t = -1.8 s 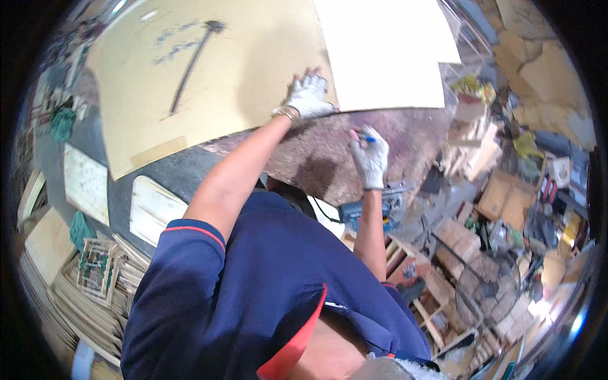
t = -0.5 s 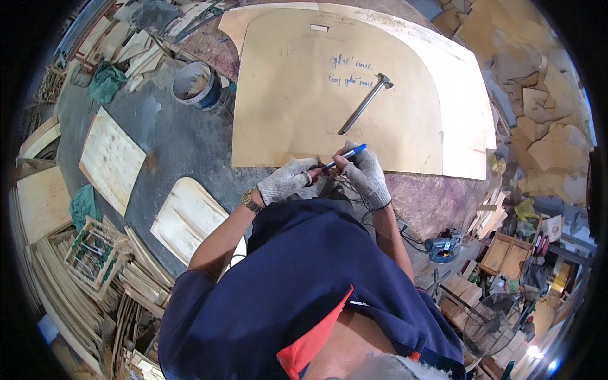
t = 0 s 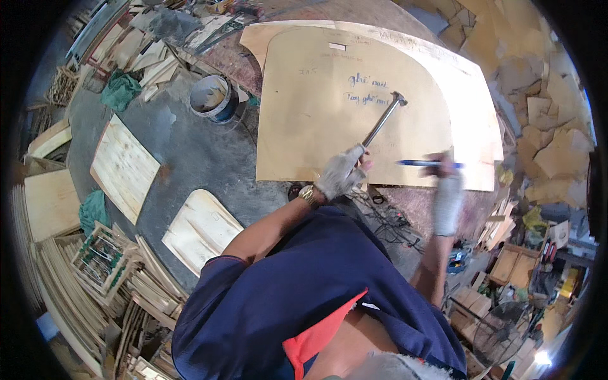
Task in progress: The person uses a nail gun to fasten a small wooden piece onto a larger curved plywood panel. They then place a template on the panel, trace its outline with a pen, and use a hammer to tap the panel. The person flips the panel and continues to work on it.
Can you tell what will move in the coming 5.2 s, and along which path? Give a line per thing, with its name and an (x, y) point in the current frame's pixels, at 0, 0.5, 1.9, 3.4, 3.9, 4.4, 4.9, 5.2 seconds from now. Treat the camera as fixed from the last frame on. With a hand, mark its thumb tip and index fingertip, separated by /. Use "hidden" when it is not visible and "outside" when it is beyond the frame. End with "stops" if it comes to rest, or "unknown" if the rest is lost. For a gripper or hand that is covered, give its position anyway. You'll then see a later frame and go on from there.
tan cardboard template with blue writing: (351, 106) (351, 106) (351, 106) outside outside outside outside outside
large curved plywood panel: (467, 116) (467, 116) (467, 116) (467, 116) (467, 116) (467, 116) (362, 104) (373, 109)
left hand: (368, 165)/(362, 159) (365, 150)/(363, 137) (228, 15)/(226, 21) outside outside outside (250, 109)/(248, 118) (263, 146)/(272, 155)

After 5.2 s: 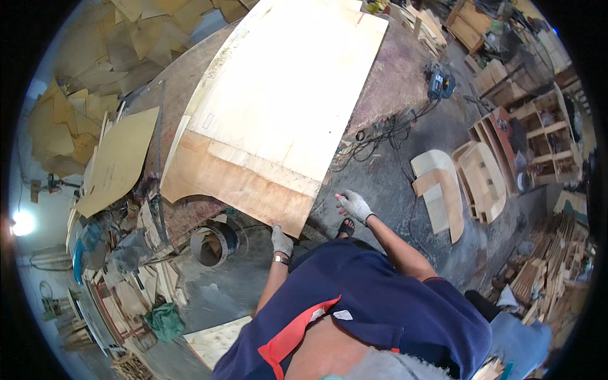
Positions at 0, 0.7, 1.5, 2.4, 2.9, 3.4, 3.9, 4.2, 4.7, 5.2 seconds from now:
large curved plywood panel: (275, 109) (277, 100) (267, 89) (261, 100) (263, 99) (264, 95) (276, 76) (280, 76) (283, 73) (285, 69)
left hand: (271, 219)/(283, 215) (272, 226)/(280, 223) (281, 213)/(279, 225) (310, 202)/(281, 201) (304, 197)/(275, 201) (306, 199)/(280, 205) (300, 212)/(275, 217) (296, 215)/(270, 218) (296, 216)/(269, 219) (296, 219)/(273, 222)
right hand: (336, 195)/(338, 196) (361, 111)/(362, 112) (340, 70)/(343, 78) (339, 65)/(340, 72) (332, 65)/(338, 72) (335, 68)/(340, 74) (332, 74)/(335, 79) (329, 77)/(331, 84) (335, 75)/(335, 84) (333, 72)/(334, 75)

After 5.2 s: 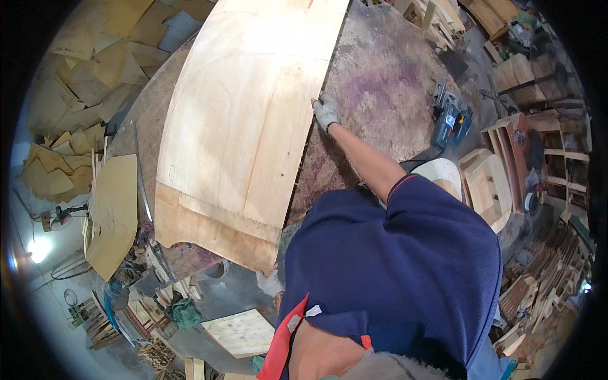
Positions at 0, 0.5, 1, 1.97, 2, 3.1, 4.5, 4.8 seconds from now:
large curved plywood panel: (242, 128) (242, 146) (251, 150) (268, 153) (265, 155) (235, 194) (258, 125) (262, 100)
left hand: (278, 266)/(258, 266) (276, 266)/(258, 268) (275, 260)/(259, 266) (289, 255)/(292, 257) (291, 255)/(293, 256) (272, 251)/(271, 250) (247, 267)/(249, 270) (242, 270)/(246, 274)
right hand: (312, 99)/(314, 99) (311, 99)/(314, 101) (312, 93)/(317, 93) (328, 88)/(333, 78) (324, 91)/(330, 78) (180, 200)/(174, 191) (287, 54)/(287, 40) (288, 6)/outside

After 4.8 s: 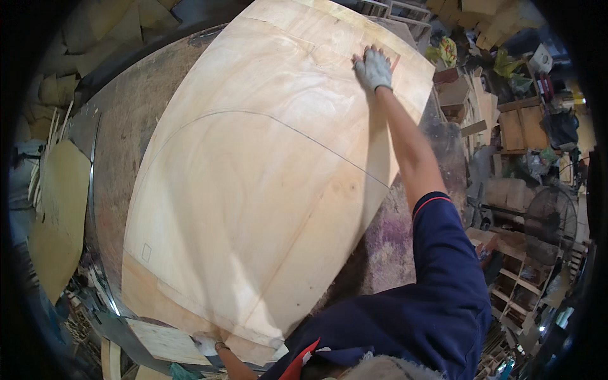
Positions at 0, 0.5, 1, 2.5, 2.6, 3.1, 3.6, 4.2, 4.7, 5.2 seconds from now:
large curved plywood panel: (266, 180) (262, 173) (265, 173) (285, 145) (285, 143) (283, 149) (281, 147) (268, 206) (240, 271) (246, 287)
left hand: (193, 330)/(195, 331) (192, 330)/(193, 333) (187, 319)/(184, 323) (169, 77)/(163, 82) (168, 77)/(161, 80) (169, 79)/(162, 79) (170, 76)/(158, 81) (301, 292)/(284, 257) (275, 328)/(252, 316) (280, 329)/(249, 322)
right hand: (355, 57)/(368, 47) (357, 45)/(369, 45) (353, 51)/(363, 47) (391, 129)/(395, 130) (389, 131)/(393, 132) (393, 132)/(396, 132) (395, 131)/(399, 132) (392, 120)/(395, 123) (393, 131)/(401, 125) (296, 293)/(280, 290)

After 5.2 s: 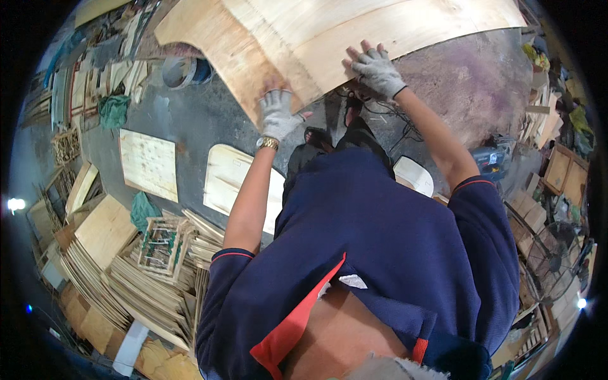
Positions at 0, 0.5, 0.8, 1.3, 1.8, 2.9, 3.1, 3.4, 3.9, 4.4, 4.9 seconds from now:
large curved plywood panel: (318, 33) (336, 31) (331, 26) (329, 27) (335, 30) outside outside outside outside outside outside
left hand: (309, 114)/(286, 79) (277, 124)/(261, 101) (280, 118)/(263, 97) (278, 122)/(263, 100) (279, 123)/(266, 101) (268, 87)/(262, 83) (267, 87)/(262, 85) (281, 89)/(274, 89) (238, 109)/(244, 106) (172, 112)/(179, 112) (144, 10)/(153, 7)
right hand: (359, 73)/(344, 61) (368, 63)/(347, 50) (369, 63)/(349, 49) (373, 63)/(350, 49) (372, 63)/(352, 50) (384, 72)/(370, 53) (374, 72)/(373, 61) (347, 74)/(365, 70) (325, 85)/(347, 72) (289, 100)/(314, 84) (259, 109)/(277, 98)

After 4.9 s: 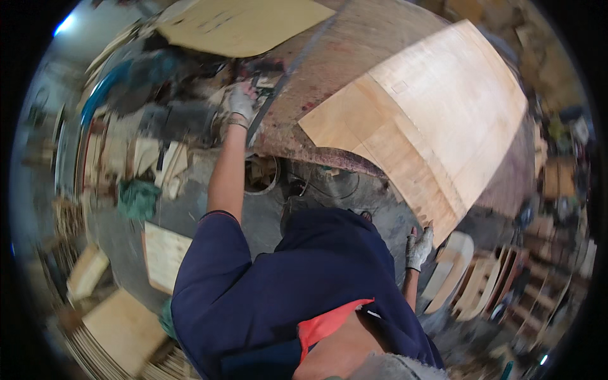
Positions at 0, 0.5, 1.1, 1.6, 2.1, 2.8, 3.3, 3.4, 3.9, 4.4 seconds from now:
metal claw hammer: hidden hidden (272, 126) (419, 241) (421, 277) (413, 253) (416, 248) (417, 250) (411, 244) (408, 248)
large curved plywood panel: (432, 123) (463, 146) stops
left hand: (237, 82)/(247, 82) (237, 49)/(240, 52) (285, 132)/(289, 152) (369, 244)/(374, 235) (439, 220)/(446, 222) (434, 217)/(433, 215) (433, 217)/(434, 217) (432, 215)/(432, 215) (429, 215)/(430, 214) (431, 220)/(433, 216)
right hand: (413, 227)/(432, 217) (335, 274)/(354, 274) (335, 237)/(350, 230) (407, 231)/(412, 226) (416, 281)/(409, 284) (414, 255)/(405, 250) (418, 251)/(410, 248) (417, 249)/(408, 248) (412, 247)/(401, 242) (408, 252)/(406, 248)

